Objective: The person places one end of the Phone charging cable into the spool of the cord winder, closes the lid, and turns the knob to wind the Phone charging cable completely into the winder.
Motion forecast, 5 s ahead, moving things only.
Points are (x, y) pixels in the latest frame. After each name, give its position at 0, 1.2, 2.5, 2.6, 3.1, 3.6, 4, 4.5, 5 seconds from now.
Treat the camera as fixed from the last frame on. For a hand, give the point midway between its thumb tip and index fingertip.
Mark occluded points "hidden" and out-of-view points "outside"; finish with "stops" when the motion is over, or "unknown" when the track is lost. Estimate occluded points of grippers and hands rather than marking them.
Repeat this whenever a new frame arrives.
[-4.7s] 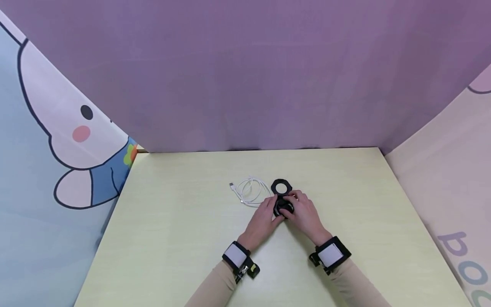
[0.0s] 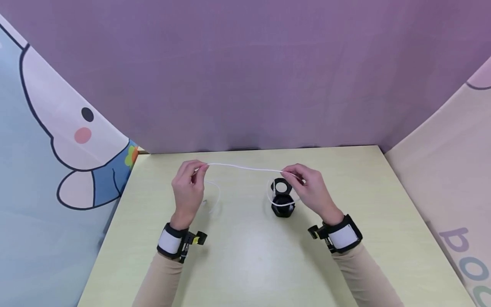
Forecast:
white charging cable: (247, 168) (247, 168) (257, 170) (257, 169) (257, 176) (252, 202) (251, 201) (228, 204) (225, 204)
left hand: (205, 166) (187, 168) (180, 172) (182, 174) (197, 188) (215, 195) (240, 187) (265, 188) (271, 193)
right hand: (281, 175) (308, 174) (342, 176) (342, 175) (328, 178) (301, 183) (284, 192) (272, 198) (269, 201)

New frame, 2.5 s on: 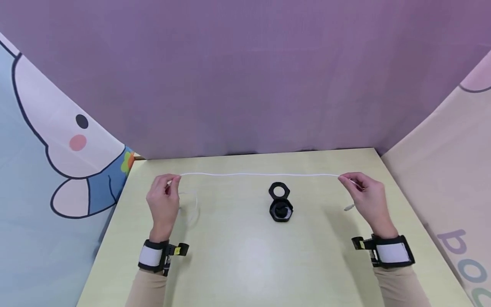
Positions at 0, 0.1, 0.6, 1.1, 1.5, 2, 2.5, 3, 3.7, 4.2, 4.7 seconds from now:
white charging cable: (253, 174) (253, 173) (254, 180) (248, 207) (247, 206) (224, 209) (221, 210) (221, 210) (220, 210) (221, 208) (228, 206)
left hand: (176, 177) (177, 180) (193, 193) (211, 200) (236, 192) (261, 193) (267, 198) (268, 199) (261, 204) (263, 206) (266, 211)
right hand: (340, 179) (339, 178) (325, 181) (298, 187) (280, 196) (269, 203) (265, 206) (267, 207) (276, 204) (281, 204) (286, 206)

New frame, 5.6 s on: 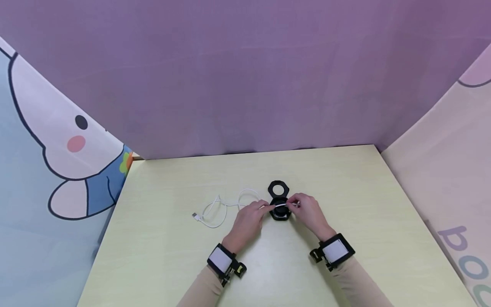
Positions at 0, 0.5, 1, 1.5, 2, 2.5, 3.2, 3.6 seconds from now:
left hand: (267, 210) (267, 210) (271, 210) (277, 209) stops

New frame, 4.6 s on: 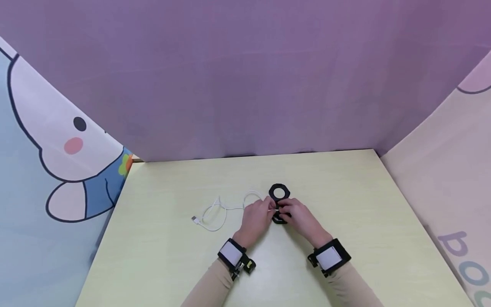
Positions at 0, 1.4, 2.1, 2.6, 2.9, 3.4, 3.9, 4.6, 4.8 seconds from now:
right hand: (279, 215) (277, 215) (277, 215) (277, 215) (277, 215) (277, 215) (278, 215) (277, 206) (277, 202)

